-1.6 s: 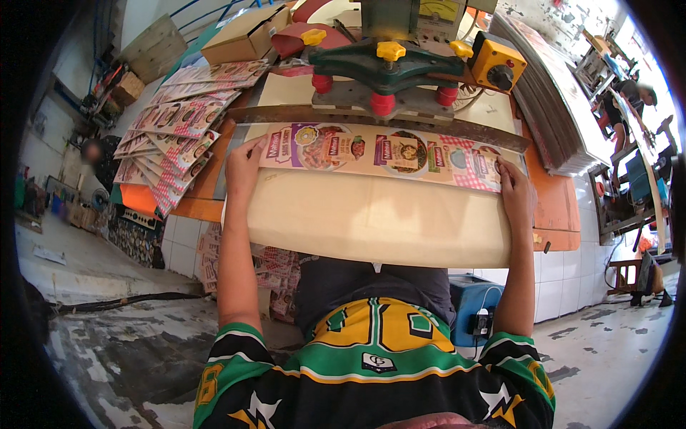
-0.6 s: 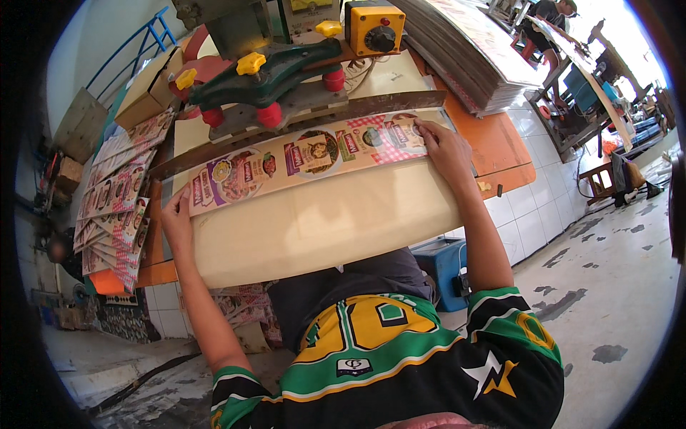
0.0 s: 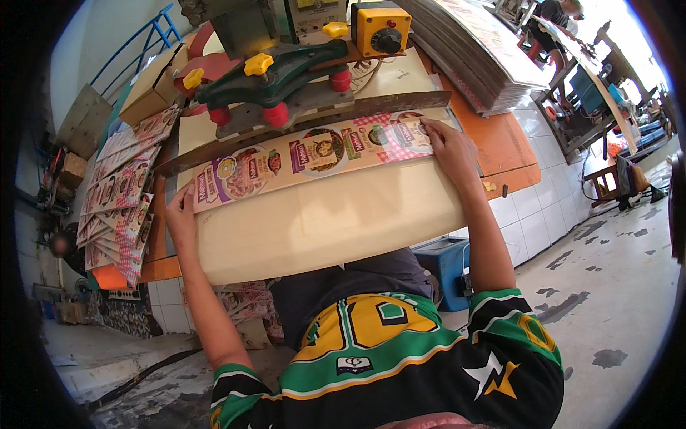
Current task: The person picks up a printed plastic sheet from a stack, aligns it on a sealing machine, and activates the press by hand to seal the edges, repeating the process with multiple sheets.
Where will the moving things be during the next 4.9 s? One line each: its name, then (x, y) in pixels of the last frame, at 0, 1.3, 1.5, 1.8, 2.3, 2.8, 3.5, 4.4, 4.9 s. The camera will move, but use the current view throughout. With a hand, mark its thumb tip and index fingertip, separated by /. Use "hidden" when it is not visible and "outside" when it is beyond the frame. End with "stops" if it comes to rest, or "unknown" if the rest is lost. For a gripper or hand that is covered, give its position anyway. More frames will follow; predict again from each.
left hand: (191, 187)/(191, 182) (212, 224)/(207, 210) (211, 225)/(207, 210) (210, 226)/(206, 210) (211, 224)/(206, 210) (211, 225)/(207, 210) (212, 224)/(207, 210) (195, 196)/(187, 182) (195, 184)/(196, 169)
right hand: (429, 128)/(427, 123) (437, 141)/(432, 132) (437, 141)/(432, 131) (437, 141)/(432, 131) (437, 141)/(431, 131) (437, 141)/(432, 131) (437, 142)/(432, 131) (429, 128)/(426, 120) (424, 122)/(422, 117)

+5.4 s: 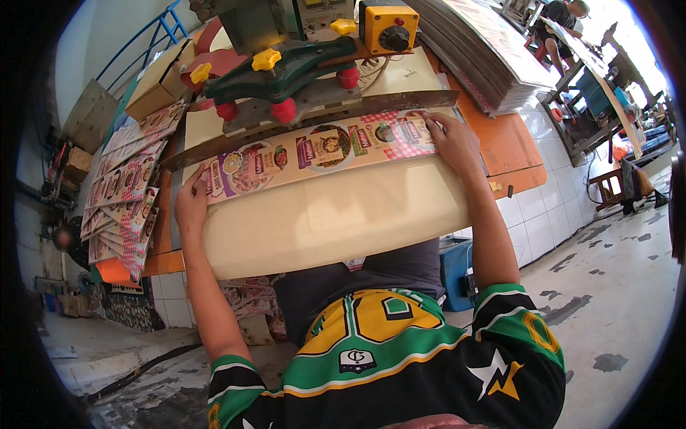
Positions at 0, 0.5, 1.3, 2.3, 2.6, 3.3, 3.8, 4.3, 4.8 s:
printed sheet in clear plastic sleeve: (315, 150) (315, 150) (315, 150) (324, 194) (331, 224) (336, 260) (344, 266) (339, 269) (337, 270)
left hand: (201, 179)/(202, 164) (201, 179)/(203, 164) (203, 175)/(194, 166) (186, 242)/(166, 229) (166, 271)/(162, 261) (321, 212)/(316, 190) (342, 202)/(334, 199) (331, 212)/(333, 216) (317, 215)/(329, 222)
right hand: (429, 120)/(430, 118) (431, 122)/(429, 118) (434, 123)/(430, 114) (464, 146)/(454, 148) (462, 157)/(448, 161) (397, 208)/(390, 205) (380, 228)/(373, 221) (368, 244)/(363, 234) (363, 255)/(357, 243)

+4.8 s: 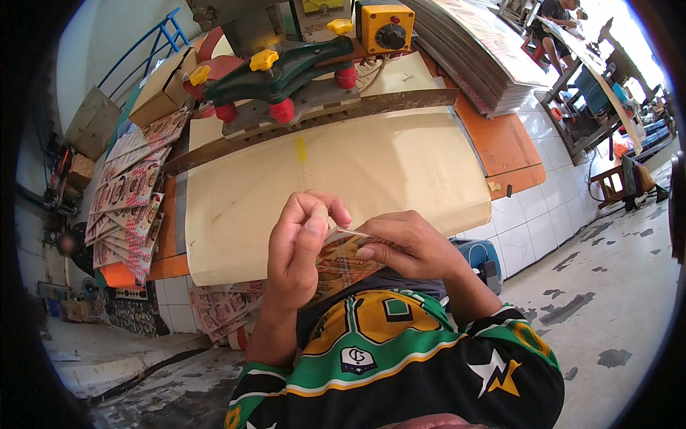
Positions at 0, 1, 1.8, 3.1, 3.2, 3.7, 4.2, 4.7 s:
printed sheet in clear plastic sleeve: (338, 270) (351, 255) (514, 211) (388, 194) (360, 196) (232, 248) (101, 153) (132, 153)
left hand: (318, 217)/(329, 223) (201, 249)/(204, 247) (125, 324)/(131, 325) (301, 311)/(301, 301) (322, 321)/(323, 302) (239, 280)/(227, 260) (88, 175)/(93, 172) (130, 188)/(120, 179)
right hand: (364, 256)/(358, 244) (424, 231)/(428, 228) (602, 176)/(594, 163) (516, 168)/(503, 158) (501, 169)/(484, 159) (401, 244)/(382, 234) (412, 244)/(401, 238) (433, 225)/(423, 220)

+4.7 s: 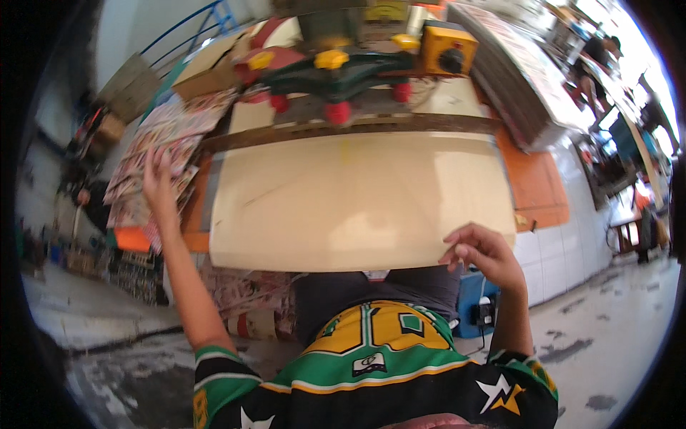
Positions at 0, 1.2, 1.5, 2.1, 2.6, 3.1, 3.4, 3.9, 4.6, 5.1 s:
printed sheet in clear plastic sleeve: (525, 57) (525, 57) (532, 52) (532, 54) (532, 54) (532, 54) (532, 54) (528, 51) (543, 67) (554, 84)
left hand: (167, 153)/(156, 143) (260, 218)/(263, 211) stops
right hand: (462, 247)/(453, 241) (563, 119)/(560, 102) (569, 117)/(566, 104) (554, 117)/(560, 112) (555, 117)/(559, 111) (558, 116)/(559, 103) (560, 120)/(554, 91) (572, 117)/(561, 87) (591, 140)/(589, 127) (621, 170)/(628, 168)

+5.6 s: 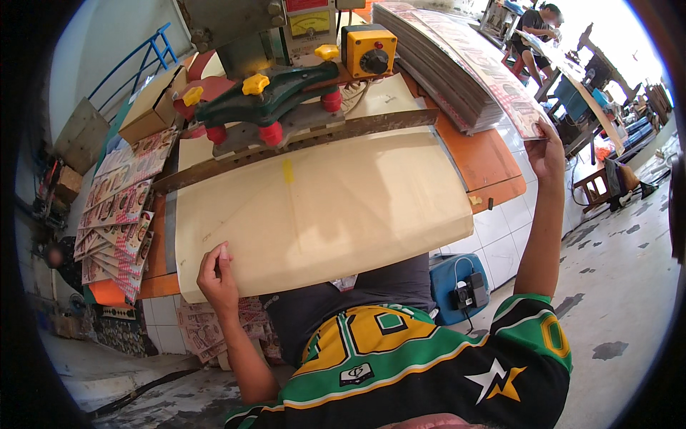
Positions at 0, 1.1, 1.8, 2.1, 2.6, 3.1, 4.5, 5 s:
printed sheet in clear plastic sleeve: (488, 60) (395, 239) (336, 233) (334, 231) (334, 231) (314, 210) (306, 175) (305, 176)
left hand: (223, 250)/(225, 244) (190, 267)/(207, 247) (167, 266)/(176, 252) (166, 265)/(176, 256) (165, 260)/(175, 260) (165, 253)/(167, 250) (190, 202)/(190, 197) (193, 200)/(190, 197)
right hand: (543, 118)/(534, 113) (537, 176)/(526, 169) (466, 146)/(445, 142) (455, 141)/(440, 144) (454, 146)/(437, 148) (446, 164)/(443, 166) (413, 145)/(411, 140) (414, 146)/(412, 140)

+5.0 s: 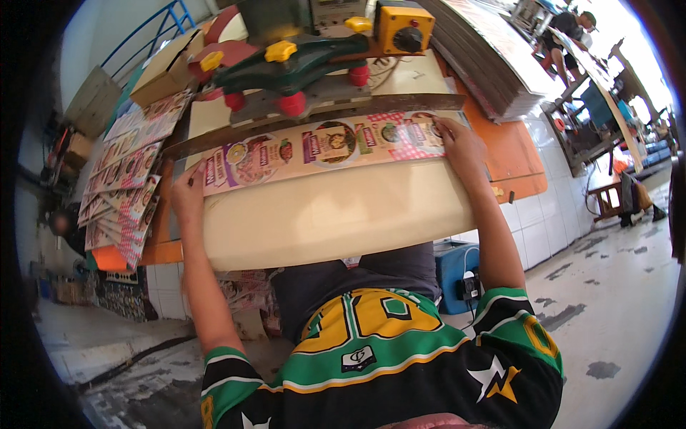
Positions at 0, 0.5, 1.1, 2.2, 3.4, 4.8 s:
left hand: (203, 164)/(200, 160) (205, 164)/(202, 161) (203, 167)/(201, 163) (199, 168)/(199, 163) (200, 195)/(200, 184) (200, 195)/(201, 183)
right hand: (441, 126)/(438, 121) (442, 125)/(441, 119) (439, 125)/(439, 120) (442, 126)/(440, 121) (450, 145)/(447, 135) (449, 145)/(446, 136)

